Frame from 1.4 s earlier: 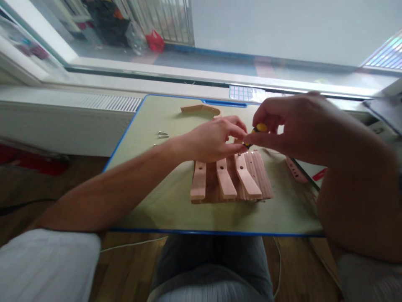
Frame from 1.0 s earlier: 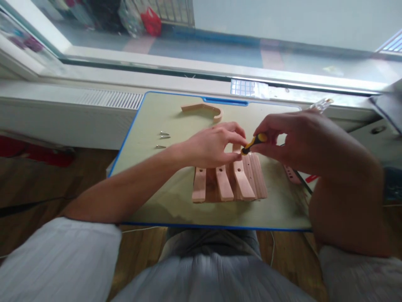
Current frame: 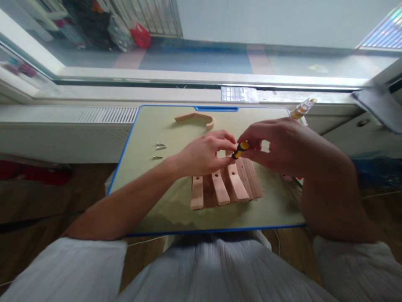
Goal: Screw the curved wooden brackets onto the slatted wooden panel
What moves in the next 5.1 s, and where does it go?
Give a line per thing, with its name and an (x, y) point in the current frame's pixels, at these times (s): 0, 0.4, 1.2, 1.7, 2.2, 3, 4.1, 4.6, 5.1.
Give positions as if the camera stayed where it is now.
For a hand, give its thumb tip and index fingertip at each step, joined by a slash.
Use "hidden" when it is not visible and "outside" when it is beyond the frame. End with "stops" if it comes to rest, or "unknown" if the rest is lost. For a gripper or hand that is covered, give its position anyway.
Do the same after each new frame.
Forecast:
yellow and black screwdriver: (240, 150) (238, 148) (240, 147) (238, 147) (237, 149) (238, 151) (256, 152) (259, 149) (246, 163)
small metal screw: (157, 158) (157, 158) (157, 158) (157, 158) (157, 158) hidden hidden (233, 174) (228, 173)
left hand: (235, 159)/(239, 157) (236, 160)/(236, 159) (237, 160)/(239, 156) (234, 159)/(238, 157) (234, 160)/(236, 159) (207, 148)/(213, 140) (202, 166)/(203, 165) (230, 173)/(233, 175) (226, 172)/(230, 174)
right hand: (246, 149)/(244, 151) (235, 149)/(247, 150) (237, 147)/(248, 149) (233, 150)/(242, 146) (239, 150)/(246, 152) (235, 156)/(240, 154) (254, 138)/(258, 147) (245, 155)/(254, 158) (232, 175)/(247, 170)

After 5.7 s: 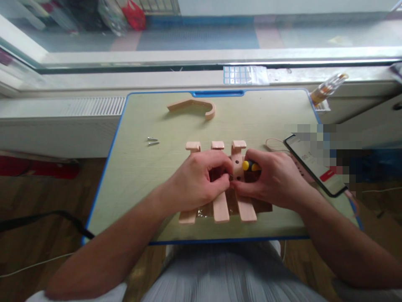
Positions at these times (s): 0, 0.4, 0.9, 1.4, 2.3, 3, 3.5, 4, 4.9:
yellow and black screwdriver: (251, 166) (255, 162) (257, 156) (258, 154) (259, 138) (263, 142) (272, 154) (252, 150) (251, 164)
slatted wooden panel with brackets: (227, 190) (226, 190) (226, 186) (225, 184) (227, 183) (225, 181) (225, 185) (222, 177) (220, 182)
small metal screw: hidden hidden hidden hidden (236, 130) (231, 131) (224, 133) (222, 167) (229, 171)
left hand: (226, 177)/(232, 179) (228, 175)/(236, 177) (238, 176)/(244, 183) (242, 178)/(248, 186) (219, 117)/(219, 113) (237, 135)/(243, 135) (218, 136)/(219, 134) (222, 174)/(221, 172) (227, 172)/(232, 171)
right hand: (231, 182)/(253, 175) (239, 178)/(255, 173) (247, 165)/(254, 166) (249, 163)/(253, 164) (249, 143)/(247, 145) (253, 148)/(251, 146) (249, 166)/(252, 155) (236, 156)/(249, 156) (232, 172)/(234, 167)

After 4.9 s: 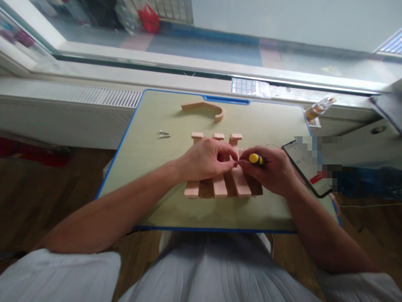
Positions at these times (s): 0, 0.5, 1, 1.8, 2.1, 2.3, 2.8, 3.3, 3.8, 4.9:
yellow and black screwdriver: (256, 159) (256, 158) (253, 158) (252, 157) (251, 158) (251, 158) (251, 159) (270, 145) (246, 136) (240, 140)
slatted wooden panel with brackets: (224, 175) (225, 176) (224, 176) (224, 176) (224, 175) (223, 176) (224, 175) (223, 175) (216, 171) (217, 171)
small metal screw: (237, 163) (237, 163) hidden hidden hidden hidden hidden (235, 165) (228, 161) (228, 159)
left hand: (235, 164)/(238, 165) (234, 165)/(240, 165) (234, 166)/(238, 166) (233, 166)/(239, 167) (233, 166)/(238, 168) (233, 166)/(238, 168) (232, 167)/(238, 168) (232, 168)/(237, 168) (225, 162)/(229, 162) (226, 162)/(228, 164)
right hand: (238, 165)/(240, 161) (239, 165)/(240, 163) (237, 166)/(240, 169) (236, 164)/(244, 172) (235, 165)/(242, 171) (236, 165)/(243, 171) (234, 172)/(244, 173) (258, 137)/(259, 143) (238, 141)/(244, 141) (236, 144)/(231, 138)

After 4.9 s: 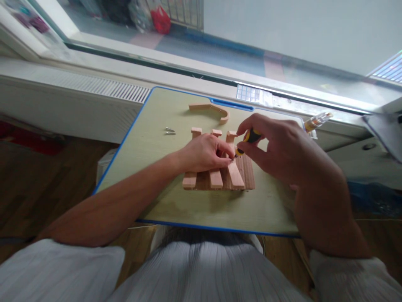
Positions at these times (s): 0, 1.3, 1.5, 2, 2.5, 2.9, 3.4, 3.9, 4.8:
left hand: (230, 162)/(231, 164) (234, 161)/(233, 161) (234, 162)/(234, 160) (234, 162)/(235, 162) (236, 160)/(234, 160) (235, 158)/(235, 160) (235, 152)/(236, 150) (245, 160)/(244, 150) (241, 159)/(242, 159)
right hand: (243, 145)/(239, 139) (235, 146)/(243, 145) (235, 145)/(241, 142) (253, 149)/(240, 143) (236, 145)/(243, 141) (250, 144)/(238, 133) (244, 144)/(244, 138) (242, 145)/(247, 141) (258, 145)/(245, 140)

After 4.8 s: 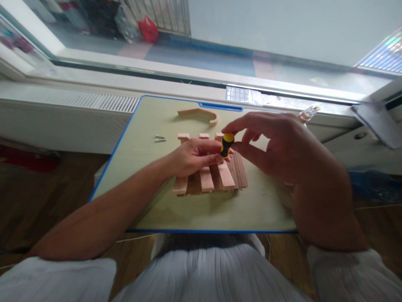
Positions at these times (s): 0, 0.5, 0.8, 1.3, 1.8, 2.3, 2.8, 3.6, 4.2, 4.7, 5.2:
right hand: (240, 146)/(226, 142) (225, 146)/(230, 143) (232, 150)/(230, 139) (228, 148)/(226, 144) (216, 151)/(222, 142) (222, 149)/(223, 147) (210, 148)/(225, 143) (219, 148)/(228, 144) (230, 149)/(219, 146) (226, 151)/(232, 149) (218, 152)/(233, 146)

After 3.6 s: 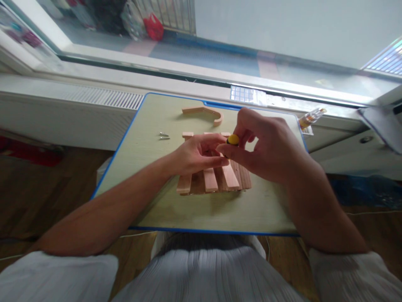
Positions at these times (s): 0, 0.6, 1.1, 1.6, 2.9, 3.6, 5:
right hand: (225, 148)/(234, 144) (237, 150)/(225, 145) (232, 151)/(239, 149) (224, 152)/(240, 146) (229, 152)/(240, 147) (234, 150)/(240, 149) (228, 148)/(238, 150)

